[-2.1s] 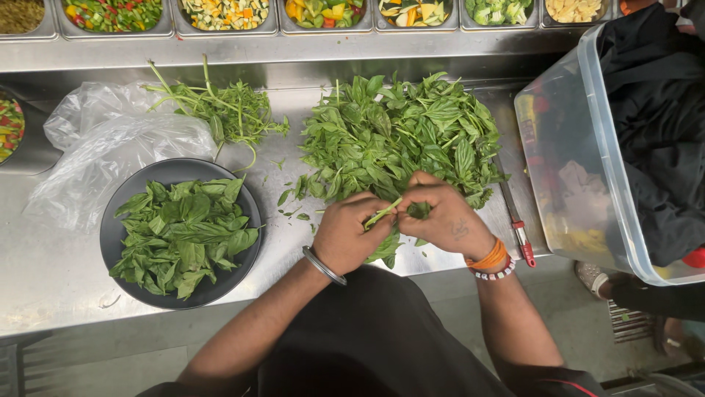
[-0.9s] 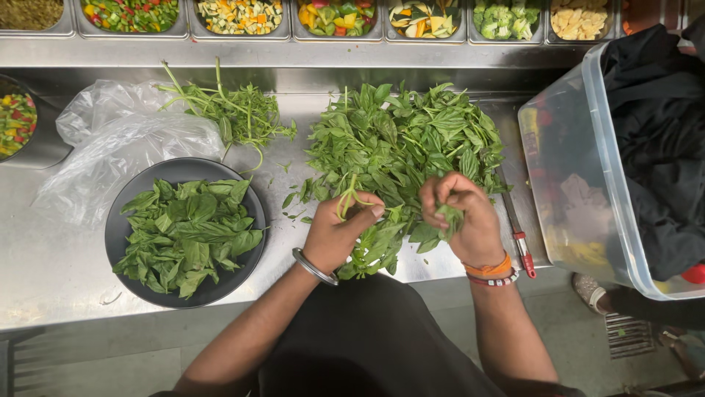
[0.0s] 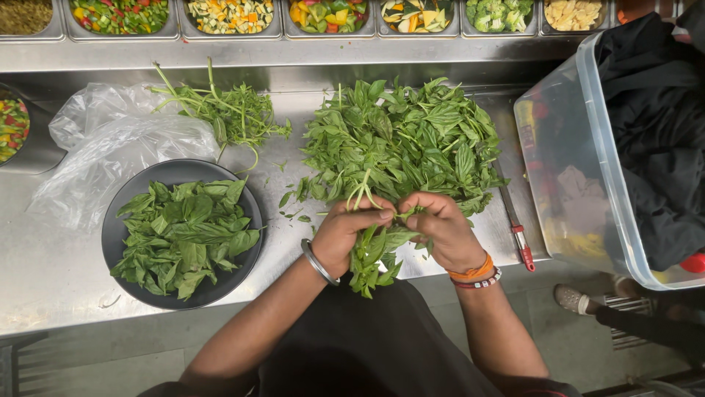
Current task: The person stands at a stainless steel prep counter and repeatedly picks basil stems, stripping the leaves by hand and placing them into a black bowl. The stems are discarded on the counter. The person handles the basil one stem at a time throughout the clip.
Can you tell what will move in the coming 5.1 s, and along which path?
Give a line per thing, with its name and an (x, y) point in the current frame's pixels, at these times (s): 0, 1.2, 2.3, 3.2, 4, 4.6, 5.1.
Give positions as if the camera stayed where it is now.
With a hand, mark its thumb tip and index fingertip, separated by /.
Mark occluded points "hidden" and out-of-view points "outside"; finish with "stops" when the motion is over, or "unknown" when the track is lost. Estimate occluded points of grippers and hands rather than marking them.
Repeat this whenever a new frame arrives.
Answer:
branched basil sprig: (374, 218) (361, 210) (363, 205) (379, 214) (366, 215) (362, 209) (371, 216)
handful of basil leaves: (414, 214) (394, 225) (458, 201) (399, 219) (396, 232) (431, 235) (417, 230)
left hand: (387, 213)/(392, 211) (367, 193)/(377, 197) (363, 204)/(363, 204) (382, 214)/(380, 220) (367, 205)/(365, 213) (358, 205)/(362, 208) (366, 209)/(366, 213)
right hand: (410, 221)/(405, 216) (379, 231)/(373, 211) (474, 174)/(466, 177) (396, 222)/(388, 225) (381, 231)/(381, 218) (432, 238)/(428, 237) (393, 222)/(378, 210)

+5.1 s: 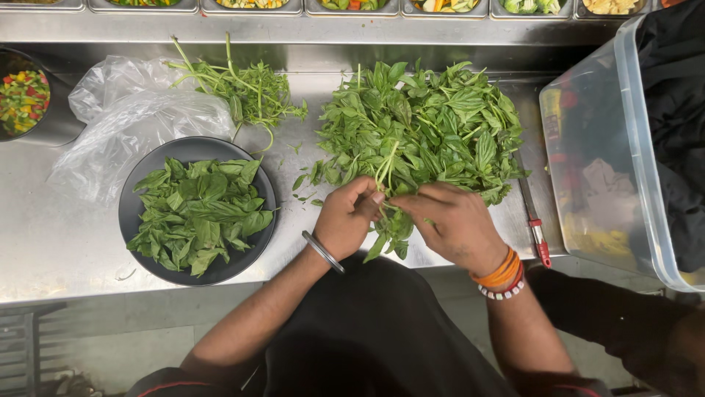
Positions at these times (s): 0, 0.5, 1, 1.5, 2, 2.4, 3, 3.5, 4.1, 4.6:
branched basil sprig: (386, 203) (389, 204) (368, 190) (368, 194) (370, 190) (377, 197) (370, 190) (375, 199) (374, 199) (378, 214)
handful of basil leaves: (434, 220) (421, 214) (421, 224) (407, 224) (444, 214) (409, 224) (458, 209) (418, 213) (447, 221) (425, 221)
left hand: (381, 195)/(380, 199) (393, 209)/(387, 205) (375, 186)/(365, 189) (376, 192)/(368, 189) (374, 194)/(371, 187) (379, 203)/(377, 194) (371, 198)/(371, 192) (379, 209)/(378, 200) (375, 214)/(374, 205) (379, 218)/(377, 209)
right hand: (409, 210)/(395, 197) (411, 222)/(413, 214) (400, 224)/(401, 216) (390, 223)/(390, 220) (420, 212)/(414, 201) (394, 225)/(396, 218) (449, 204)/(441, 196) (396, 217)/(396, 205) (449, 215)/(441, 210) (402, 226)/(398, 216)

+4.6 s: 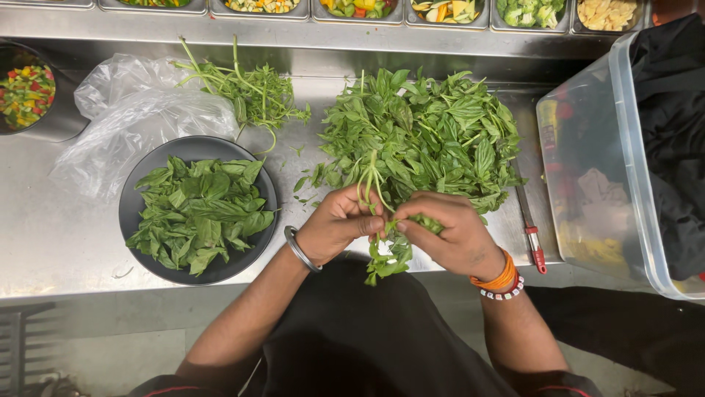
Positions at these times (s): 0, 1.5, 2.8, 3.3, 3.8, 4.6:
branched basil sprig: (379, 216) (367, 250) (365, 206) (360, 208) (366, 205) (358, 204)
handful of basil leaves: (425, 224) (195, 220) (195, 220) hidden hidden hidden
left hand: (380, 220)/(378, 211) (360, 243)/(363, 236) (375, 216)/(366, 187) (368, 211)/(359, 189) (370, 214)/(367, 195) (357, 209)/(359, 195)
right hand: (402, 228)/(399, 218) (172, 236)/(154, 215) (390, 236)/(393, 224) (386, 232)/(388, 221) (398, 229)/(391, 227) (378, 238)/(381, 234)

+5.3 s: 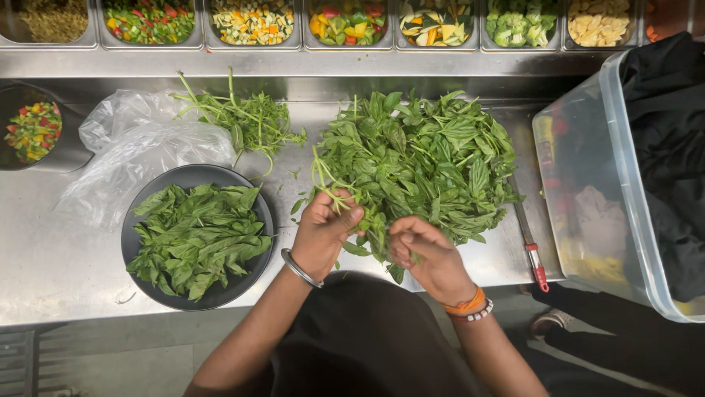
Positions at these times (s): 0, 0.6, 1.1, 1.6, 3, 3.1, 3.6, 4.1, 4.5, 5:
branched basil sprig: (344, 201) (349, 203) (294, 138) (256, 93) stops
small bunch of basil leaves: hidden hidden hidden hidden hidden hidden hidden (302, 203) (310, 207) (321, 212)
small bunch of basil leaves: hidden hidden (399, 258) (428, 248) (444, 256) (454, 259) (424, 277) (434, 270) (442, 265) (452, 259)
left hand: (355, 211)/(349, 200) (352, 207)/(357, 205) (286, 135)/(289, 142) (348, 219)/(352, 217) (351, 255)/(355, 246) (348, 252)/(353, 243) (348, 247)/(349, 244) (303, 210)/(302, 198) (322, 208)/(331, 197) (325, 216)/(327, 204)
right hand: (407, 237)/(398, 234) (380, 244)/(376, 243) (412, 255)/(405, 258) (447, 240)/(441, 244) (443, 248)/(439, 244) (457, 250)/(455, 248) (409, 277)/(412, 273) (413, 276)/(405, 263) (412, 270)/(406, 261) (446, 259)/(443, 257)

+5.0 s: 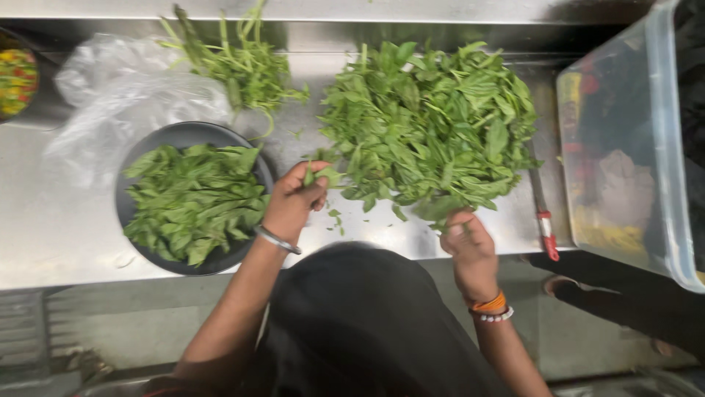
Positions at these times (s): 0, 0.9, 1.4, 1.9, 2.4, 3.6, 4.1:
small bunch of basil leaves: (319, 175) (352, 200) (360, 205) (358, 208) (363, 210) (102, 169) (126, 159)
small bunch of basil leaves: (458, 226) (463, 218) (465, 215) (456, 203) (463, 220) hidden hidden
left hand: (324, 180)/(326, 166) (352, 198)/(356, 190) (358, 205)/(364, 197) (358, 209)/(363, 201) (362, 206)/(372, 194) (137, 167)/(132, 161) (169, 173)/(159, 150)
right hand: (452, 226)/(449, 224) (472, 226)/(481, 220) (455, 199)/(461, 200) (445, 190)/(449, 187) (473, 197)/(467, 194) (331, 207)/(328, 196) (367, 201)/(367, 193)

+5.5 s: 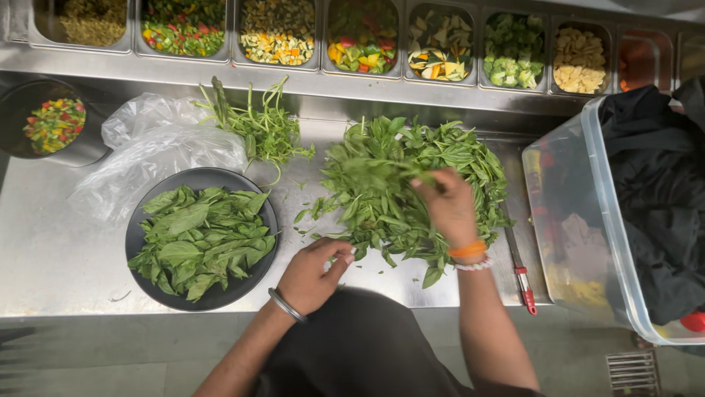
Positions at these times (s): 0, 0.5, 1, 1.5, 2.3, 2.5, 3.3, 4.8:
leafy basil sprig: hidden hidden hidden hidden (351, 193) (345, 194) (397, 210) (384, 229)
left hand: (349, 259)/(348, 249) (361, 209)/(363, 201) (353, 202)/(349, 188) (367, 216)/(355, 194) (332, 218)/(338, 205) (333, 226)/(342, 212) (385, 200)/(390, 194) (384, 213)/(384, 213)
right hand: (416, 186)/(415, 185) (441, 216)/(436, 212) (462, 197)/(466, 179) (395, 190)/(398, 170) (450, 194)/(451, 186) (383, 199)/(384, 186) (427, 213)/(420, 211) (395, 243)/(395, 239)

